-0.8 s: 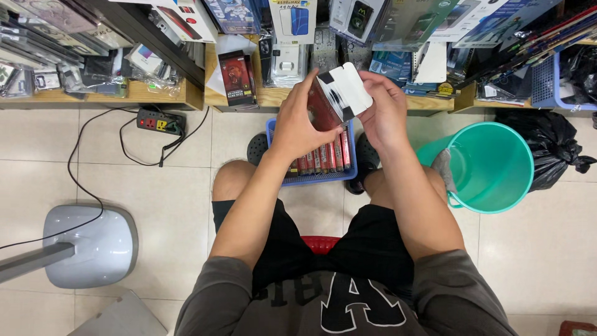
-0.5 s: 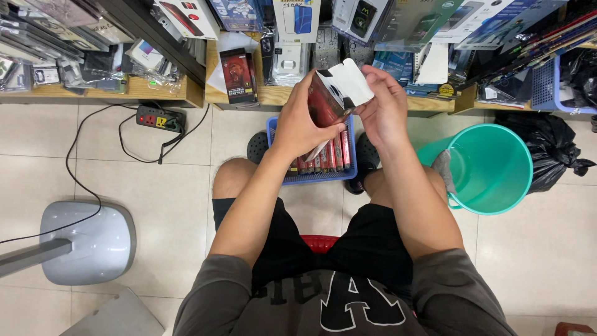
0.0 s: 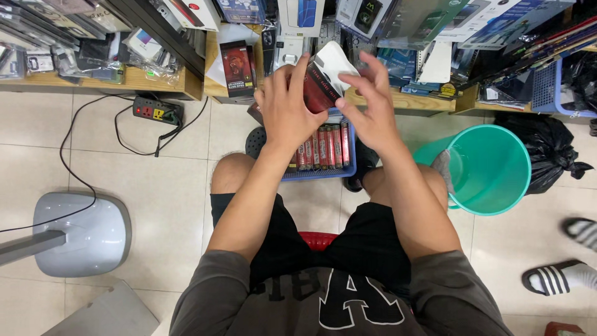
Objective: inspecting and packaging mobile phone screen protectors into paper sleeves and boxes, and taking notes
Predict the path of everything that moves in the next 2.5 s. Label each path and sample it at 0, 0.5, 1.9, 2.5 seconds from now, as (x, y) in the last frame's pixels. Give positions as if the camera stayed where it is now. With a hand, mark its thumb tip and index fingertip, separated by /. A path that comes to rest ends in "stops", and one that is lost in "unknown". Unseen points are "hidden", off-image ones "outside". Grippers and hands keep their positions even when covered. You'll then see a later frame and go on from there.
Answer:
red and black screen protector box: (317, 88) (319, 89) (315, 88) (284, 83)
left hand: (324, 109)/(305, 55) (337, 111)/(318, 74) (319, 114)/(303, 59) (312, 90)/(356, 68)
right hand: (339, 100)/(339, 78) (353, 92)/(352, 92) (328, 110)/(338, 101) (357, 81)/(343, 72)

